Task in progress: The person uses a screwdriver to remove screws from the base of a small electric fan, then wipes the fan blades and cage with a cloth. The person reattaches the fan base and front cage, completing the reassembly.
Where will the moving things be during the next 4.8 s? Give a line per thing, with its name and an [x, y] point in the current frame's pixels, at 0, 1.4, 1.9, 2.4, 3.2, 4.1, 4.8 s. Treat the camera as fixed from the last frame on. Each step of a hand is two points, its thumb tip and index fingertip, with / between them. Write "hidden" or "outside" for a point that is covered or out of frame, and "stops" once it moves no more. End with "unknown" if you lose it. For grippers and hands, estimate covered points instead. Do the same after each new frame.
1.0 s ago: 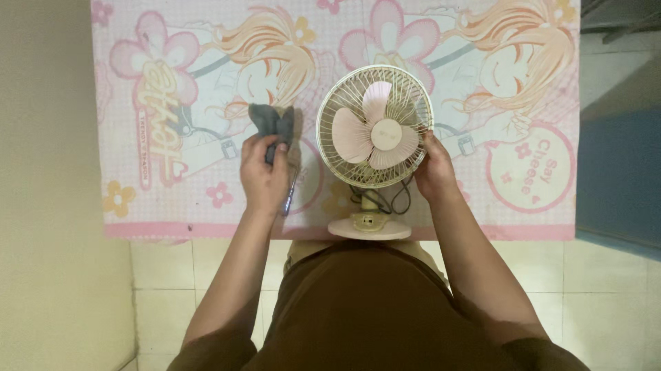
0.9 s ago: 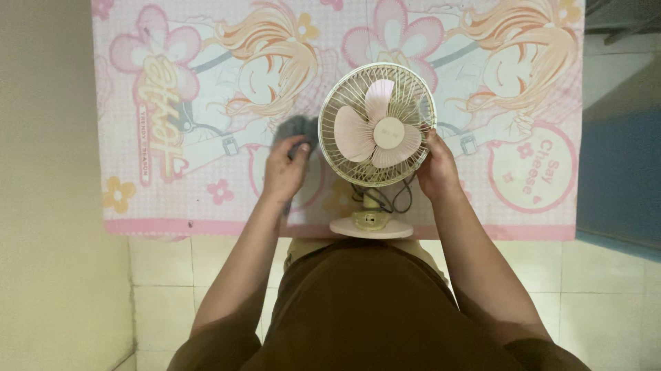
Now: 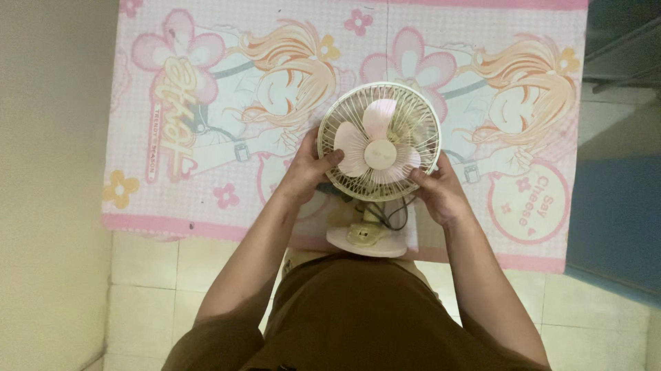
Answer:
small cream and pink electric fan: [378, 160] [402, 99] [408, 105] [413, 110] [417, 114] [401, 132] [396, 145]
left hand: [342, 149]/[330, 122] [361, 150]/[340, 70] [362, 147]/[335, 71] [355, 151]/[351, 84] [375, 118]/[365, 95] [338, 101]/[340, 93] [412, 107]/[415, 75]
right hand: [411, 170]/[422, 142] [430, 162]/[460, 92] [476, 152]/[486, 96] [453, 168]/[484, 101] [448, 158]/[480, 109] [423, 185]/[454, 124] [421, 201]/[448, 132]

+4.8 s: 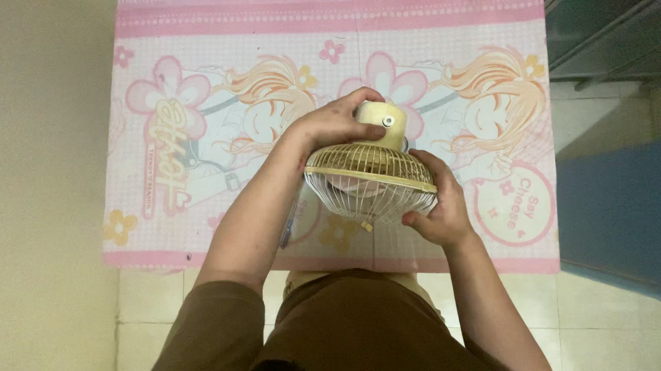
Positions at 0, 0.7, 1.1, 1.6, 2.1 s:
small cream and pink electric fan: [373, 168] [369, 186] [367, 189] [368, 194] [366, 198]
left hand: [383, 133]/[384, 104] [382, 165]/[388, 124] [379, 176]/[379, 120] [378, 185]/[382, 129] [370, 191]/[370, 131]
right hand: [399, 218]/[418, 152] [422, 206]/[424, 146] [427, 199]/[424, 148] [412, 190]/[421, 151] [402, 197]/[432, 152]

